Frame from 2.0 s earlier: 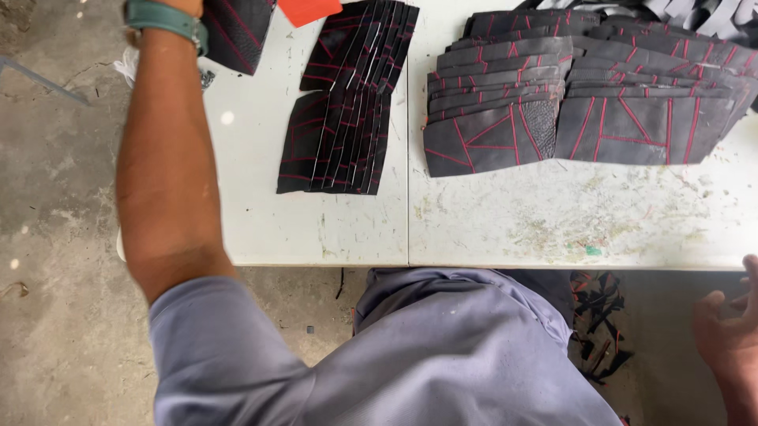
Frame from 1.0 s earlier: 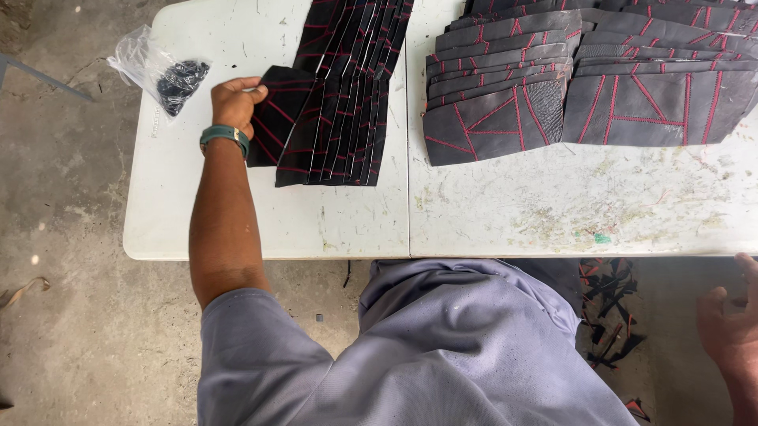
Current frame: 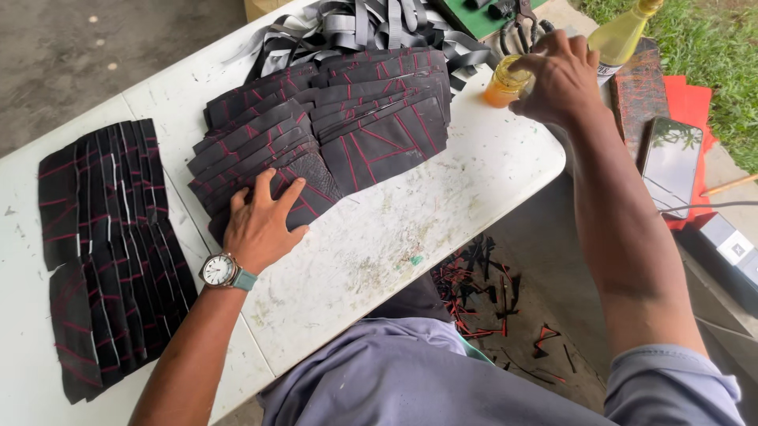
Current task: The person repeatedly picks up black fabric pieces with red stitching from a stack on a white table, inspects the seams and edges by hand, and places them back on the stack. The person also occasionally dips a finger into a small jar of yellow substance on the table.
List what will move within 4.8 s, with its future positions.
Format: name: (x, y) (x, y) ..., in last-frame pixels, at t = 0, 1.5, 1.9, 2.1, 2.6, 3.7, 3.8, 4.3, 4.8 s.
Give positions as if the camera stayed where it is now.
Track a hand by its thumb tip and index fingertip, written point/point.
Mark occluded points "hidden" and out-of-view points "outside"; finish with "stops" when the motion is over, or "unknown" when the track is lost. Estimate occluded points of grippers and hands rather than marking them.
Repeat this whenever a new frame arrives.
black red-stitched fabric piece with textured patch: (327, 175) (450, 219) (449, 218) (447, 219) (445, 223) (448, 218) (448, 220) (451, 215) (441, 231)
left hand: (305, 231)/(300, 178) (411, 286)/(419, 247) (412, 287)/(420, 247) (413, 287)/(420, 248) (416, 286)/(425, 247) (422, 277)/(428, 245) (418, 267)/(428, 247) (395, 263)/(378, 221) (395, 270)/(415, 242)
right hand: (515, 110)/(510, 70) (537, 245)/(546, 184) (532, 246)/(546, 187) (523, 258)/(533, 196) (502, 279)/(492, 222) (466, 309)/(469, 235) (463, 311)/(462, 240) (523, 167)/(547, 148) (528, 92)/(525, 74)

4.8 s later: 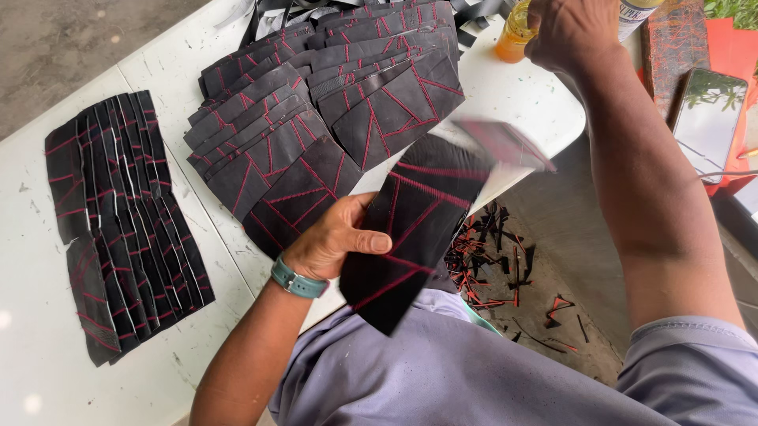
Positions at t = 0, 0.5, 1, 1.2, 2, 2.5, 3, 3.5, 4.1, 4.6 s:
black red-stitched fabric piece with textured patch: (432, 201) (346, 122) (329, 143) (313, 138) (287, 122) (209, 131) outside (16, 212) (58, 281) (85, 279)
left hand: (391, 244)/(413, 214) (358, 173)/(333, 100) (338, 183)/(308, 119) (323, 175)/(288, 114) (300, 155)/(260, 102) (210, 163)/(160, 92) outside outside/(0, 220) (53, 297)/(36, 272) (92, 303)/(57, 281)
right hand: (539, 47)/(535, 26) (578, 144)/(576, 58) (440, 201)/(402, 128) (427, 218)/(395, 158) (429, 249)/(390, 213) (444, 256)/(425, 218) (439, 223)/(434, 175) (447, 216)/(439, 168) (445, 218)/(435, 167) (442, 216)/(433, 170)

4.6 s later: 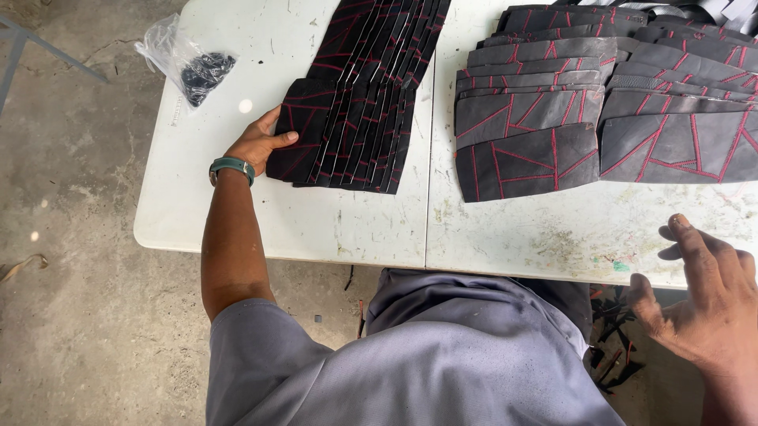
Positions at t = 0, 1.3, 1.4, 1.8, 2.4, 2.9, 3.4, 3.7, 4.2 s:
black red-stitched fabric piece with textured patch: (306, 116) (322, 80) stops
black red-stitched fabric piece: (598, 151) (585, 141) (587, 140) (586, 98) (530, 148) (512, 166) (527, 154) (571, 151) (581, 156)
left hand: (298, 136)/(283, 104) (623, 159)/(646, 113) (633, 159)/(650, 118) (603, 135)/(605, 100) (542, 187)/(565, 138) (537, 185)/(556, 147) (559, 147)/(575, 112) (599, 135)/(623, 66) (604, 145)/(624, 69)
right hand: (641, 273)/(682, 227) outside outside outside outside outside outside outside outside

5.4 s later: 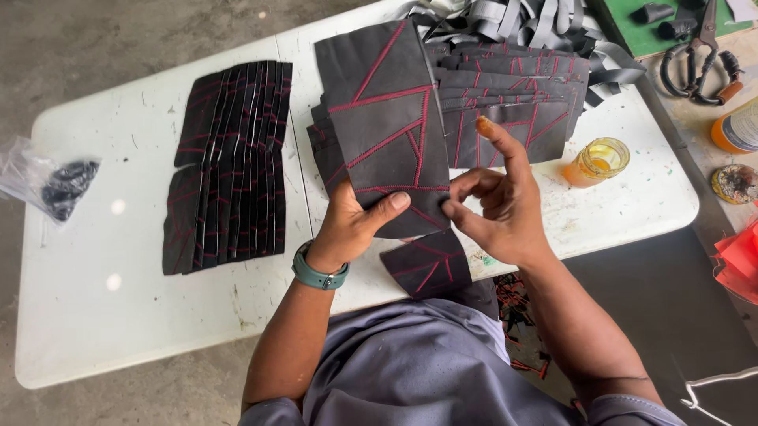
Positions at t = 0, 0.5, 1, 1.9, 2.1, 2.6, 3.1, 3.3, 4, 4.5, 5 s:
black red-stitched fabric piece: (393, 148) (391, 150) (380, 142) (419, 230) (419, 234) (414, 224) (401, 187) (395, 164) (397, 220) (393, 210) (393, 193)
left hand: (408, 198)/(407, 160) (401, 194)/(402, 163) (387, 174)/(386, 148) (410, 207)/(396, 158) (411, 207)/(399, 167) (399, 191)/(381, 148) (384, 157)/(346, 106) (384, 187)/(333, 142) (392, 233)/(381, 165) (391, 222)/(378, 158) (391, 208)/(370, 142)
right hand: (457, 206)/(487, 126) (463, 202)/(445, 138) (455, 242)/(444, 190) (508, 212)/(460, 153) (503, 214)/(453, 156) (458, 237)/(444, 171) (452, 239)/(488, 166) (447, 218)/(497, 146) (468, 217)/(455, 137) (477, 215)/(442, 169) (467, 270)/(446, 230)

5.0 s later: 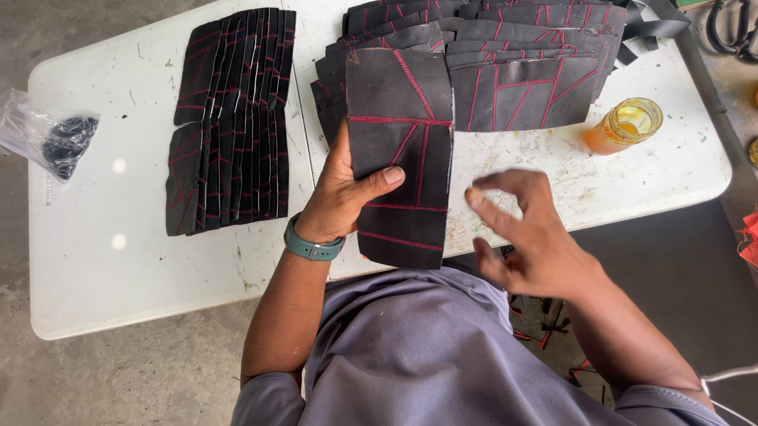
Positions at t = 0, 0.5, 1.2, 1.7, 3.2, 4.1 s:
black red-stitched fabric piece: (403, 157) (403, 154) (401, 147) (402, 144) (178, 101) (177, 141)
left hand: (400, 174)/(380, 101) (399, 169)/(377, 96) (398, 166)/(371, 94) (399, 163)/(372, 91) (151, 114)/(150, 95) (172, 170)/(151, 139)
right hand: (479, 242)/(460, 197) (486, 223)/(449, 203) (483, 236)/(455, 221) (486, 238)/(447, 248) (498, 216)/(507, 171) (492, 218)/(493, 172)

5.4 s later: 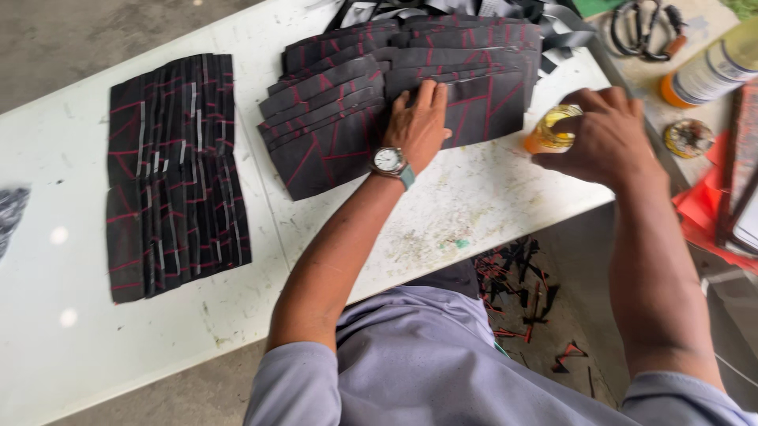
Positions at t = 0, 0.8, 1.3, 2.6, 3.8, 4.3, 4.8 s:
black red-stitched fabric piece: (388, 133) (452, 71) (361, 195) (338, 157) (331, 132) (340, 146) (396, 250)
left hand: (446, 129)/(441, 89) (399, 118)/(383, 87) (338, 192)/(317, 122) (310, 144)/(283, 96) (339, 193)/(310, 133) (330, 240)/(321, 145) (384, 230)/(382, 177)
right hand: (535, 163)/(550, 132) (582, 152)/(602, 117) (525, 193)/(461, 96) (419, 263)/(405, 208) (411, 227)/(386, 179) (419, 222)/(452, 150) (561, 152)/(564, 126)

